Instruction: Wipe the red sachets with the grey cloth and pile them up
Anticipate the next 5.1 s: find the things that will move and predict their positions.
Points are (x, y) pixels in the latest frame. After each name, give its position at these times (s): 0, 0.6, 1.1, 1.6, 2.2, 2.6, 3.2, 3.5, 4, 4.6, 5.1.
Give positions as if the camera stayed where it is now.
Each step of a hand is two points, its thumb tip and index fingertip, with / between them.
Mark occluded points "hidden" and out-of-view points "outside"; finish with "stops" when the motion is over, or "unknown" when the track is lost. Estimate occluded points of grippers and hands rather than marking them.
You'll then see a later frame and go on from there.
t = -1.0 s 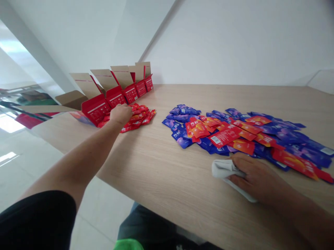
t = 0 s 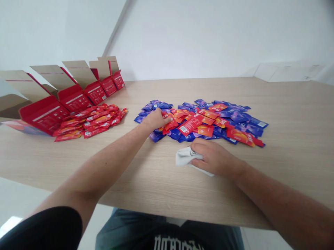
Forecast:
grey cloth: (186, 157) (186, 159) (194, 159) (195, 158) (194, 152) (193, 146) (189, 147) (186, 155) (190, 147) (183, 171) (188, 153)
red sachet: (170, 124) (170, 125) (182, 154) (181, 153) (185, 153) (185, 156) (185, 160) (184, 159) stops
left hand: (172, 119)/(161, 114) (172, 119)/(166, 119) (184, 143)/(178, 145) (183, 142)/(177, 145) (184, 145)/(179, 149) stops
right hand: (192, 160)/(193, 158) (192, 162)/(194, 159) (189, 160)/(195, 157) (188, 157)/(189, 153) (193, 154)/(200, 152) (197, 148)/(199, 146) (194, 153)/(194, 148) (194, 156)/(193, 153) (195, 152)/(196, 150) (193, 164)/(189, 163) (194, 156)/(194, 153)

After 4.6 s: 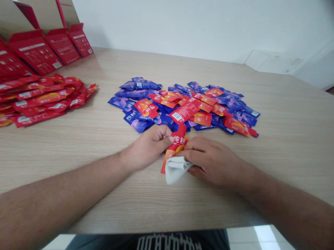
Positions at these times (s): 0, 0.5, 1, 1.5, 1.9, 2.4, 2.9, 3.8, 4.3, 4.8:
grey cloth: (176, 169) (182, 146) (185, 140) (179, 153) (178, 154) (175, 166) (180, 148) stops
right hand: (188, 160)/(184, 159) (189, 150)/(189, 147) (190, 147)/(192, 142) (189, 155)/(188, 152) (190, 155)/(183, 150) (189, 161)/(178, 157) (191, 149)/(186, 143) stops

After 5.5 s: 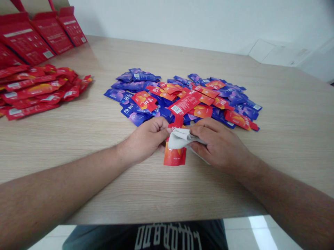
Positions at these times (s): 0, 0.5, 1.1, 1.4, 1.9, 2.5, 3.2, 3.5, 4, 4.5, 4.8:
grey cloth: (181, 138) (174, 169) (177, 162) (179, 139) (178, 140) (173, 172) (179, 140) (175, 156) (179, 166) (176, 152) (182, 137)
right hand: (189, 142)/(186, 133) (186, 162)/(175, 158) (189, 156)/(180, 153) (188, 143)/(187, 134) (188, 144)/(185, 136) (186, 165)/(175, 162) (188, 144)/(185, 135) (187, 155)/(180, 148) (192, 161)/(181, 158) (188, 149)/(181, 144) (190, 142)/(188, 136)

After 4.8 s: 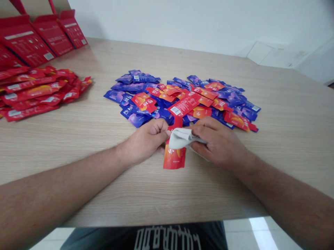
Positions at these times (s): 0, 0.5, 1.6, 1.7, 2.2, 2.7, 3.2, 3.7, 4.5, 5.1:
grey cloth: (181, 138) (179, 146) (186, 130) (185, 132) (185, 134) (183, 137) (187, 129) (184, 135) (187, 128) (184, 136)
right hand: (190, 144)/(187, 137) (189, 146)/(186, 139) (192, 136)/(193, 132) (191, 138)/(192, 134) (190, 139)/(192, 135) (190, 140)/(191, 135) (191, 137)/(194, 133) (190, 139)/(191, 135) (191, 136)/(195, 133) (189, 141)/(190, 137)

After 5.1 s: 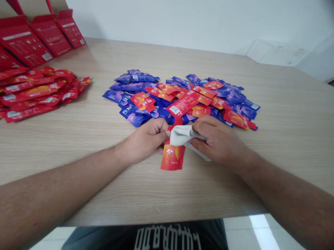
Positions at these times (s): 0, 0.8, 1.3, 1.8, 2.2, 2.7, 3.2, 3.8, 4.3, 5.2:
grey cloth: (183, 135) (175, 174) (175, 174) (176, 173) (177, 153) (177, 149) (182, 136) (178, 142) (178, 146) (184, 132)
red sachet: (174, 147) (174, 144) (174, 142) (173, 140) (173, 139) (173, 140) (175, 145) (174, 146) (173, 149) (173, 152)
left hand: (174, 134)/(167, 136) (174, 131)/(166, 135) (173, 130)/(165, 133) (172, 129)/(163, 131) (171, 130)/(164, 130) (171, 129)/(164, 129) (175, 131)/(167, 134) (175, 133)/(167, 136) (174, 135)/(167, 138) (176, 137)/(168, 140)
right hand: (188, 140)/(189, 136) (187, 164)/(175, 162) (187, 165)/(177, 164) (188, 164)/(177, 162) (188, 151)/(183, 149) (188, 148)/(184, 146) (189, 140)/(188, 135) (188, 145)/(186, 142) (187, 146)/(189, 144) (190, 138)/(193, 136)

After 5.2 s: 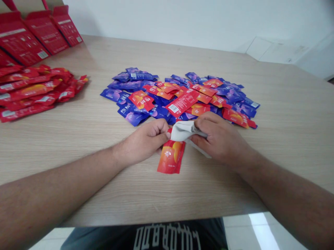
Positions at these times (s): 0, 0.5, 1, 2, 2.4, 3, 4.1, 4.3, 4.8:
grey cloth: (184, 131) (181, 136) (178, 139) (181, 135) (176, 160) (176, 162) (181, 135) (173, 173) (172, 165)
red sachet: (172, 151) (172, 150) (172, 148) (173, 145) (173, 142) (173, 142) (172, 151) (170, 146) (171, 144)
right hand: (189, 137)/(192, 135) (187, 141)/(189, 138) (186, 143)/(187, 138) (189, 140)/(188, 134) (188, 155)/(183, 153) (188, 155)/(185, 154) (188, 140)/(192, 138) (186, 164)/(182, 164) (185, 159)/(182, 158)

